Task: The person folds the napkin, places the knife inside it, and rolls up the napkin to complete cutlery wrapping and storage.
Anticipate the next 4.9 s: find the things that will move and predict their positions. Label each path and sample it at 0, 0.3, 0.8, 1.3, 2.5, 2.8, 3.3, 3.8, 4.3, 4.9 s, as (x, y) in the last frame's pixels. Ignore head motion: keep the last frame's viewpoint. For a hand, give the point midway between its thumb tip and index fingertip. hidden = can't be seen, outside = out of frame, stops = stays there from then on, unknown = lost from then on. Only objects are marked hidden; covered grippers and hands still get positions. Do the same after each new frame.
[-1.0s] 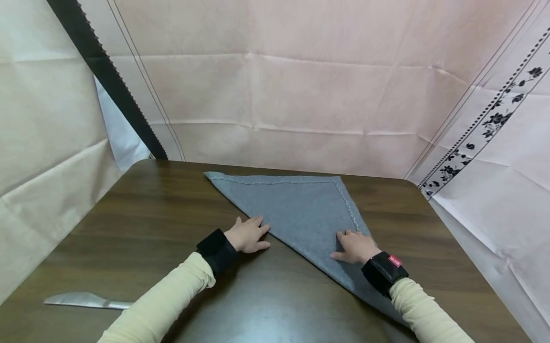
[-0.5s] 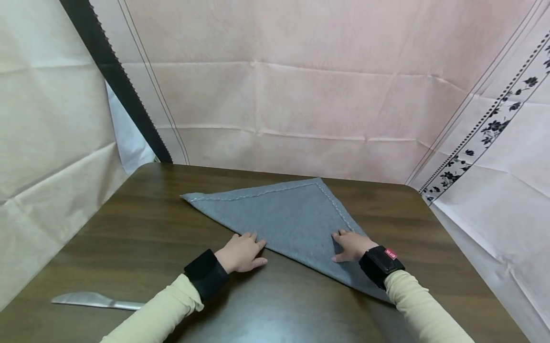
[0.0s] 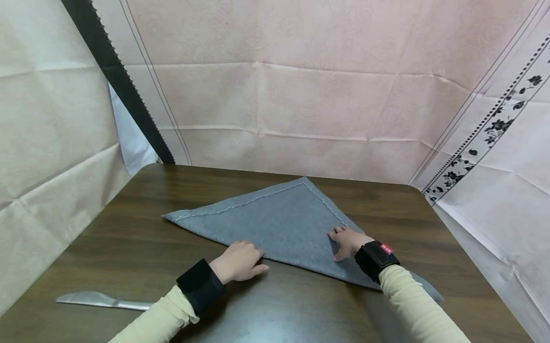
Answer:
gray cloth napkin: (290, 223) (288, 224) (291, 224) (289, 226) (286, 239) stops
silver table knife: (116, 303) (116, 303) (116, 303) (116, 303) (116, 303) (116, 303) (116, 303) (135, 303) (135, 306) (168, 291)
left hand: (260, 267) (258, 268) (204, 239) (193, 246) (182, 270) (174, 275) (126, 291) (119, 304) (120, 307) (165, 294)
right hand: (329, 247) (327, 245) (369, 272) (373, 275) (375, 285) (344, 283) (317, 283) stops

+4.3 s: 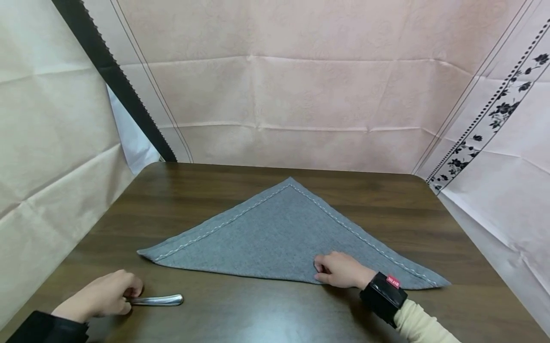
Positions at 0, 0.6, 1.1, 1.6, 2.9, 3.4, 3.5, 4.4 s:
silver table knife: (132, 301) (161, 285) (188, 270) (229, 256) (292, 270) (287, 271) (285, 270) (283, 268)
left hand: (125, 303) (168, 290) (200, 275) (232, 261) (287, 270) (277, 267) (266, 265) (234, 255)

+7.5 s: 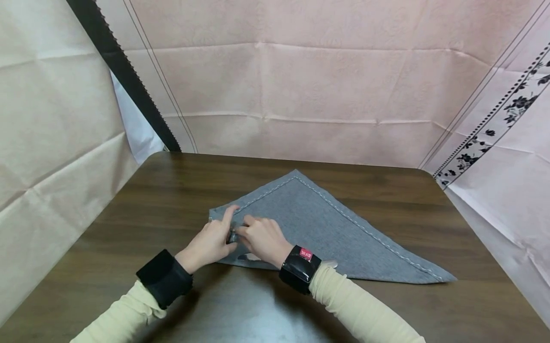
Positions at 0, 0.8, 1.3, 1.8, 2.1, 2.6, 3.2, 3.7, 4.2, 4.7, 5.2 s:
gray cloth napkin: (295, 226) (296, 212) (293, 225) (295, 225) (294, 225) (294, 225) (292, 226) (292, 225) (292, 225) stops
left hand: (235, 225) (220, 238) (236, 241) (244, 258) (244, 263) (245, 263) (268, 217) (264, 213) (273, 220) (282, 267) (260, 264)
right hand: (237, 236) (264, 232) (298, 233) (325, 250) (329, 262) (334, 271) (323, 278) (318, 279) (313, 282) stops

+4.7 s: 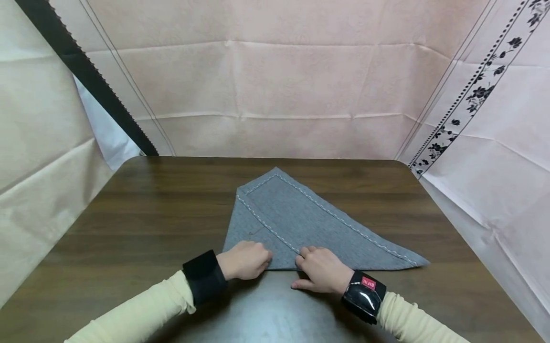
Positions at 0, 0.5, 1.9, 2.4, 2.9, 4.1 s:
left hand: (263, 265) (240, 263) (301, 262) (302, 262) (302, 260) (370, 239)
right hand: (296, 278) (298, 279) (403, 265) (418, 261) (418, 254) (371, 247)

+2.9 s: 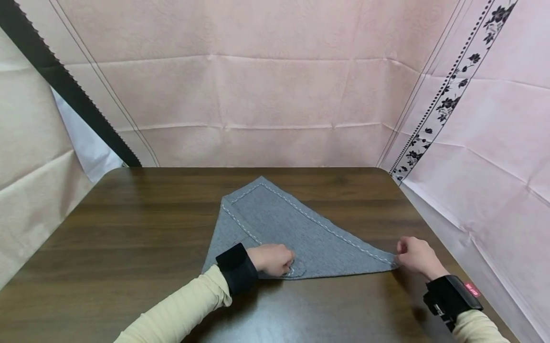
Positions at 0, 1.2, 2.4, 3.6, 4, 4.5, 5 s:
left hand: (285, 267) (350, 244) (250, 211) (212, 265) (207, 270) (218, 277) (231, 272)
right hand: (397, 257) (351, 251) (314, 256) (296, 270) (297, 278) (295, 280) (289, 276)

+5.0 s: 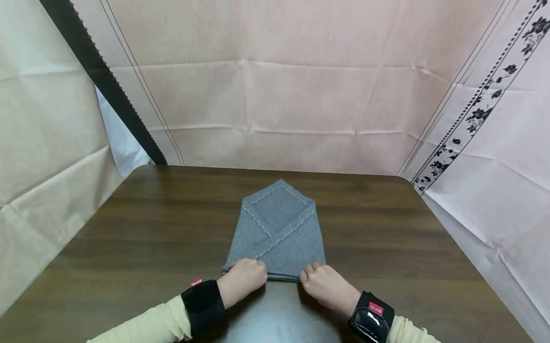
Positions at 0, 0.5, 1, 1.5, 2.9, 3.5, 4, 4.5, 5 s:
left hand: (252, 272) (252, 272) (253, 273) (249, 265) (248, 243) (244, 256) stops
right hand: (309, 280) (308, 275) (309, 272) (314, 269) (314, 246) (316, 252) (318, 259) (319, 265) (321, 266)

